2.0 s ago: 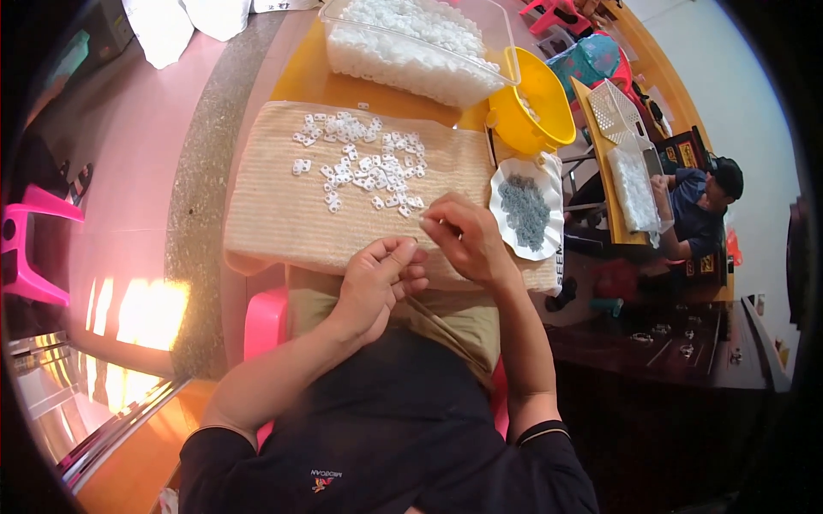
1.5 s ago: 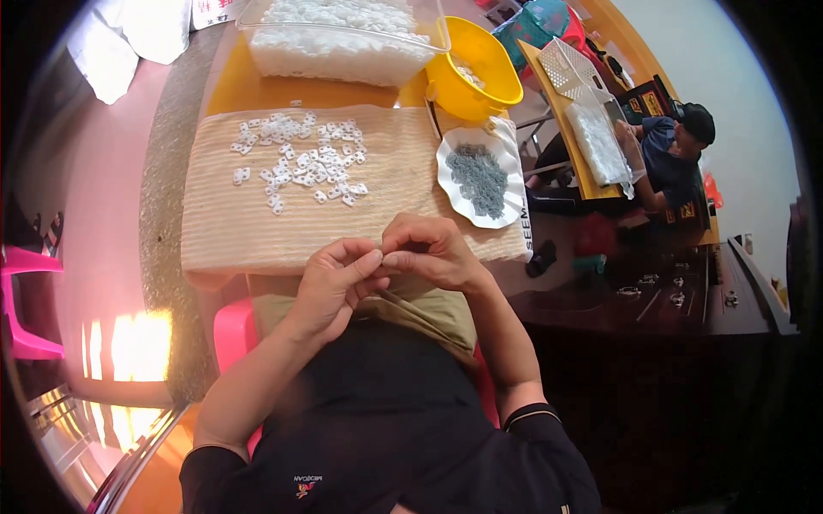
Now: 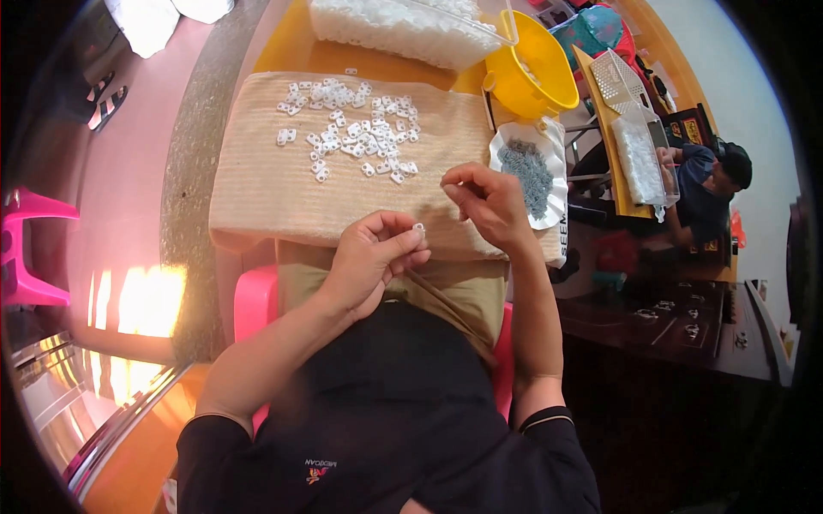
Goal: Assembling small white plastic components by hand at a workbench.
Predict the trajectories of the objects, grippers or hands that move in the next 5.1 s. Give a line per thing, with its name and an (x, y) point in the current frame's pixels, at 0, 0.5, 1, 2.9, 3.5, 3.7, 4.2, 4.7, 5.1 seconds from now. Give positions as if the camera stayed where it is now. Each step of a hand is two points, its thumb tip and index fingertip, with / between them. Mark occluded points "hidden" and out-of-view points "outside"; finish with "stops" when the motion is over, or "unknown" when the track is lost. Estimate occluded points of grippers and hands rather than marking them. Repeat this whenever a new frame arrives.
right hand: (451, 192)/(451, 185) (431, 231)/(429, 230) (432, 232)/(429, 231) (432, 231)/(429, 229) (427, 232)/(423, 235) (425, 230)/(420, 236) (433, 227)/(422, 226) (436, 226)/(422, 221) (439, 194)/(435, 186)

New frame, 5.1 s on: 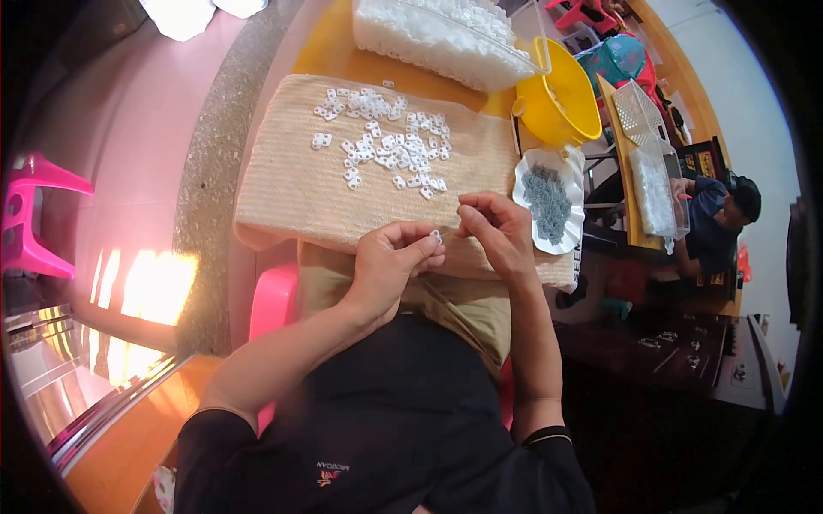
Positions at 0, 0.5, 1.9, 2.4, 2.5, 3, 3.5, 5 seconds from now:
small white plastic cap with holes: hidden hidden hidden hidden hidden (452, 162) (464, 191) (462, 211)
right hand: (465, 212)/(461, 204) (407, 162)/(401, 147) (369, 119)/(365, 111) (384, 125)/(377, 120) (390, 126)/(384, 118) (450, 170)/(445, 153) (461, 201)/(458, 181) (459, 222)/(457, 202)

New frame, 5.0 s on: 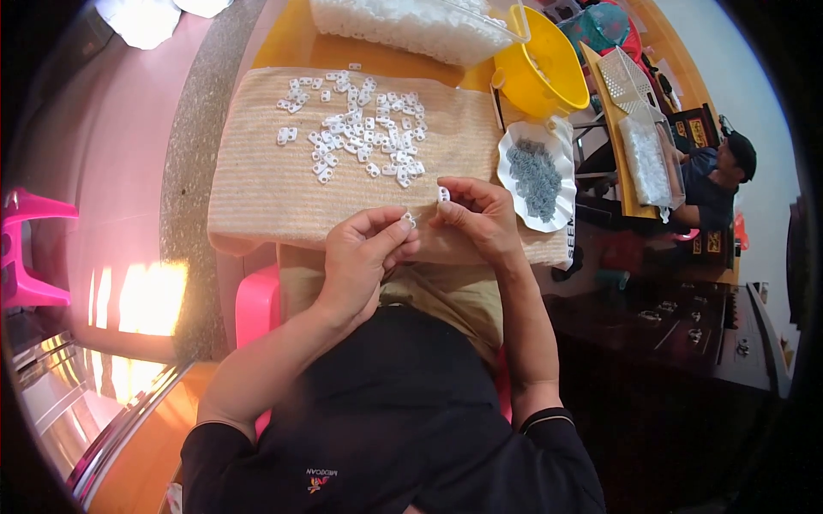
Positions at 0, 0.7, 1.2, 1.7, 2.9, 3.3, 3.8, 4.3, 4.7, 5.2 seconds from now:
small white plastic base piece: (409, 220) (411, 221) (411, 222) (411, 222) (414, 226) (414, 228) (417, 229) (424, 229) stops
small white plastic cap with holes: (444, 194) (429, 214) (429, 215) (428, 217) (422, 224) (422, 225) (424, 226) (429, 227) (428, 234) (427, 234)
left hand: (401, 222)/(402, 213) (404, 223)/(406, 214) (405, 224)/(408, 217) (406, 225)/(409, 217) (410, 228)/(412, 220) (410, 228)/(412, 220) (409, 229)/(411, 223) (414, 230)/(413, 226) (418, 235)/(411, 234) (420, 237)/(413, 237)
right hand: (441, 206)/(438, 185) (431, 225)/(422, 200) (431, 227)/(422, 202) (432, 228)/(422, 203) (428, 237)/(417, 211) (428, 238)/(415, 214) (429, 238)/(416, 214) (434, 241)/(421, 216) (432, 255)/(421, 226) (426, 253)/(419, 226)

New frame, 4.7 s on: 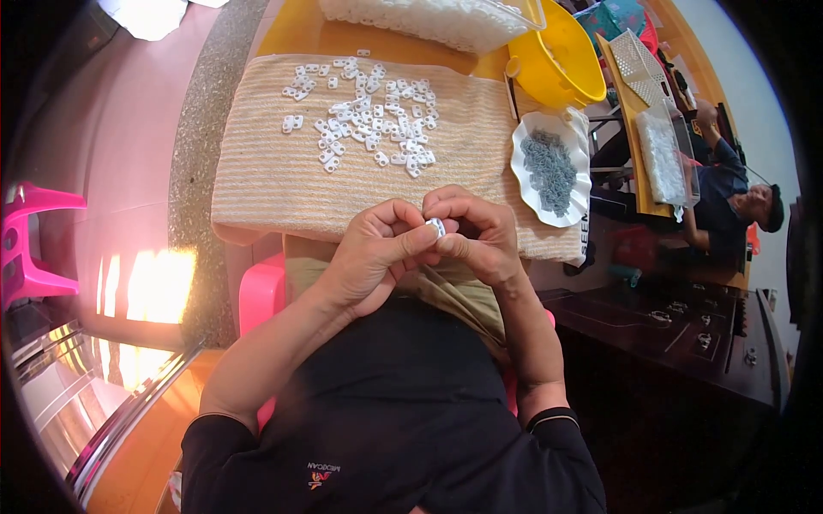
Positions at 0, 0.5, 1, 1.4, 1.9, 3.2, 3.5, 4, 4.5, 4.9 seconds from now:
small white plastic base piece: (435, 227) (434, 227) (475, 184) (569, 137) (548, 150) (638, 64) hidden hidden hidden hidden
small white plastic cap with holes: (437, 226) (436, 226) (475, 184) (569, 137) (548, 150) (638, 64) hidden hidden hidden hidden
left hand: (427, 227)/(420, 226) (429, 229)/(422, 229) (425, 219)/(423, 222) (430, 225)/(424, 227) (433, 231)/(428, 230) (433, 232)/(430, 234) (433, 235)/(429, 234) (439, 241)/(437, 239) stops
right hand: (440, 248)/(430, 217) (434, 246)/(428, 217) (471, 203)/(475, 178) (557, 148)/(574, 127) (535, 163)/(555, 141) (633, 64)/(641, 64) (602, 62)/(605, 60) (548, 14)/(552, 10) (490, 13)/outside (468, 25)/outside

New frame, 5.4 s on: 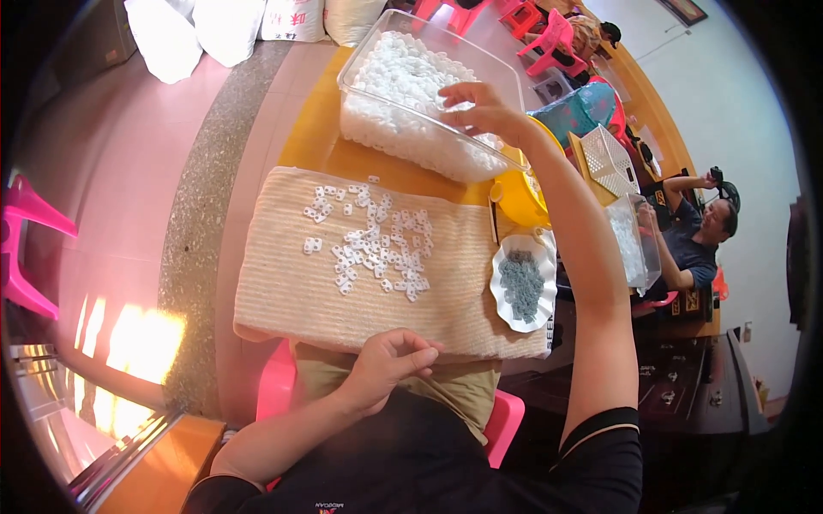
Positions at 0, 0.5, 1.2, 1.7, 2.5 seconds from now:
handful of white plastic pieces: hidden (432, 116) (443, 110) (450, 102) (376, 178)
right hand: (444, 106)/(439, 89) (418, 136)/(410, 109) (433, 121)/(431, 114) (442, 112)/(443, 107) (389, 177)/(381, 172)

